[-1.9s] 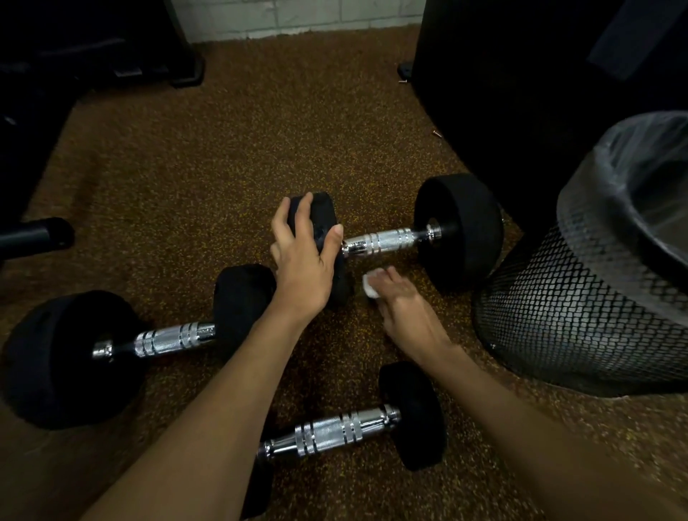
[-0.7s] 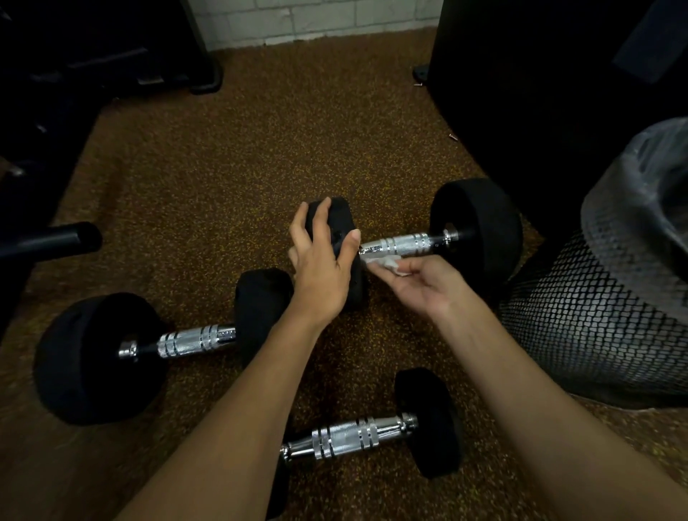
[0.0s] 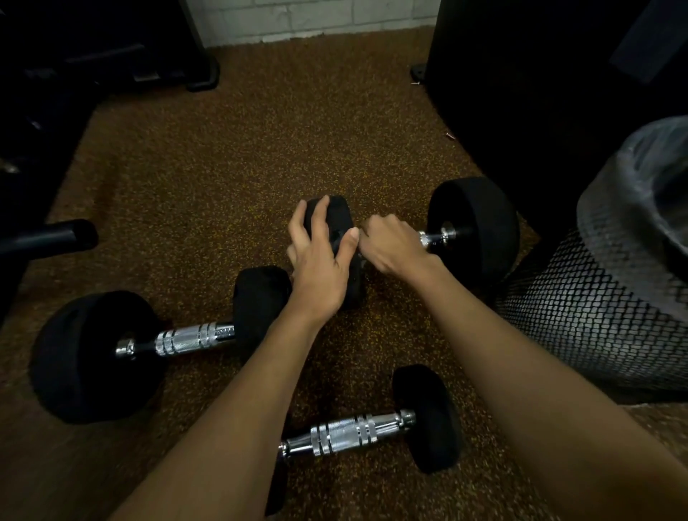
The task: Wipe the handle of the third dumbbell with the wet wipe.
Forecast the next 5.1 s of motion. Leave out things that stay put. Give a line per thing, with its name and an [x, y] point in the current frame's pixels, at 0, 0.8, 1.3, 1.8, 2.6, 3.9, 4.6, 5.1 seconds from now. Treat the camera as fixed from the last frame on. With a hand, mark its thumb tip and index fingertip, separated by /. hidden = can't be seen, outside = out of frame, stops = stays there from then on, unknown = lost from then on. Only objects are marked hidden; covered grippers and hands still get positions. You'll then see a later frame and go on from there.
white wet wipe: [365, 248] [370, 243] [372, 252] [364, 243] hidden [430, 254] [432, 244] [429, 243]
right hand: [360, 226]/[369, 241] [381, 251]/[365, 234] [379, 249]/[366, 236] [372, 250]/[358, 238] [399, 224]/[407, 236] [437, 259]/[420, 241] [432, 244]/[429, 232] [430, 242]/[425, 226]

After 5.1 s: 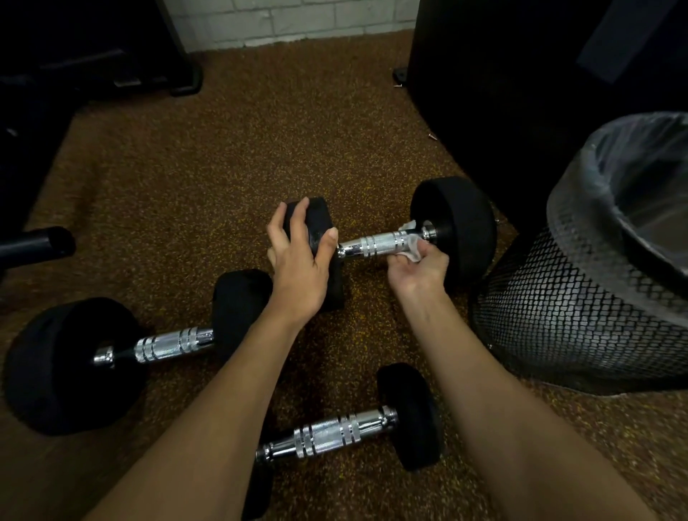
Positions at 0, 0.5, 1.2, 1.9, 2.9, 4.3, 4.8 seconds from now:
white wet wipe: [411, 243] [422, 239] [377, 245] [386, 229] [402, 227] [361, 240] [348, 244]
right hand: [411, 241]/[407, 226] [422, 244]/[425, 224] [381, 238]/[380, 239] [393, 228]/[391, 236] [405, 261]/[408, 219] [387, 278]/[364, 245] [374, 287]/[350, 250]

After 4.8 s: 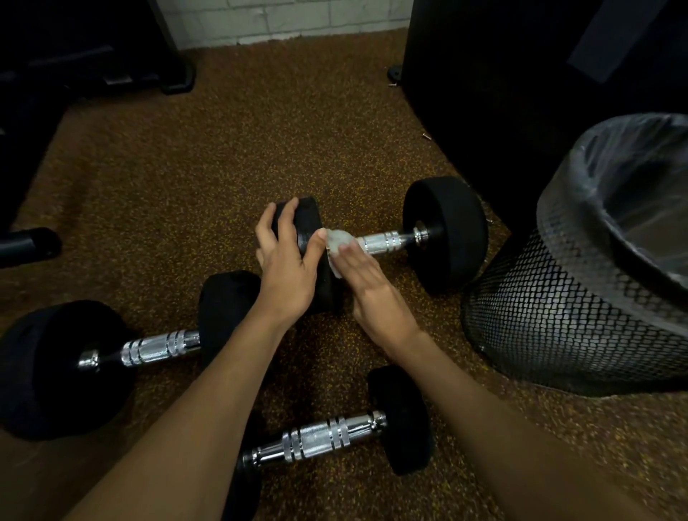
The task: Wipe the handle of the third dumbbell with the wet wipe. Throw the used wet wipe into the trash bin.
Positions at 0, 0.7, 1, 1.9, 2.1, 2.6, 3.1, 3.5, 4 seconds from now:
white wet wipe: [339, 245] [346, 242] [373, 266] [407, 247] [403, 243] [398, 222] [402, 224] [532, 135] outside
left hand: [322, 228]/[296, 196] [321, 226]/[295, 194] [322, 228]/[296, 195] [321, 227]/[297, 196] [320, 227]/[296, 196] [322, 226]/[297, 197] [327, 228]/[300, 192] [469, 89]/[474, 130] outside
right hand: [365, 289]/[341, 251] [366, 258]/[347, 239] [385, 264]/[361, 251] [412, 249]/[403, 245] [411, 246]/[406, 244] [401, 217]/[394, 213] [416, 219]/[396, 204] [531, 114]/[519, 79] outside

